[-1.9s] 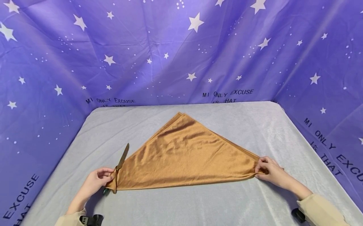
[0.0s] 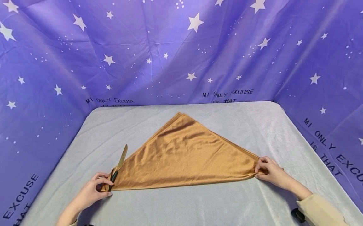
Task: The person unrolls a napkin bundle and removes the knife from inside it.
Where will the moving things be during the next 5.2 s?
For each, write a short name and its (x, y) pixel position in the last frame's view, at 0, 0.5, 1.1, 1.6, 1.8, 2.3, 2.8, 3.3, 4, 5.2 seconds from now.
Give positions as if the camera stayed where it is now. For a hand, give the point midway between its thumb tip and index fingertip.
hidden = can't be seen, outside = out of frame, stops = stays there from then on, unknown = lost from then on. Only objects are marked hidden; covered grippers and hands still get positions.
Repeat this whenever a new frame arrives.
left hand: (114, 190) (104, 184) (96, 183) (94, 185) (93, 186) (91, 183) (95, 176) (109, 175) (116, 178) (116, 178)

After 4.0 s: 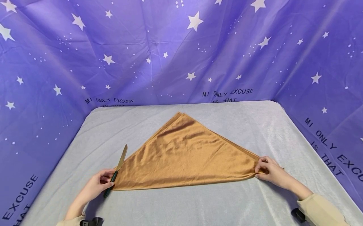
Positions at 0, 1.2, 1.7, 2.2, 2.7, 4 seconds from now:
gold-bladed knife with dark green handle: (116, 171) (117, 170) (120, 155) (127, 136) (133, 132) (135, 132)
left hand: (116, 178) (116, 178) (120, 162) (127, 142) (134, 137) (136, 137)

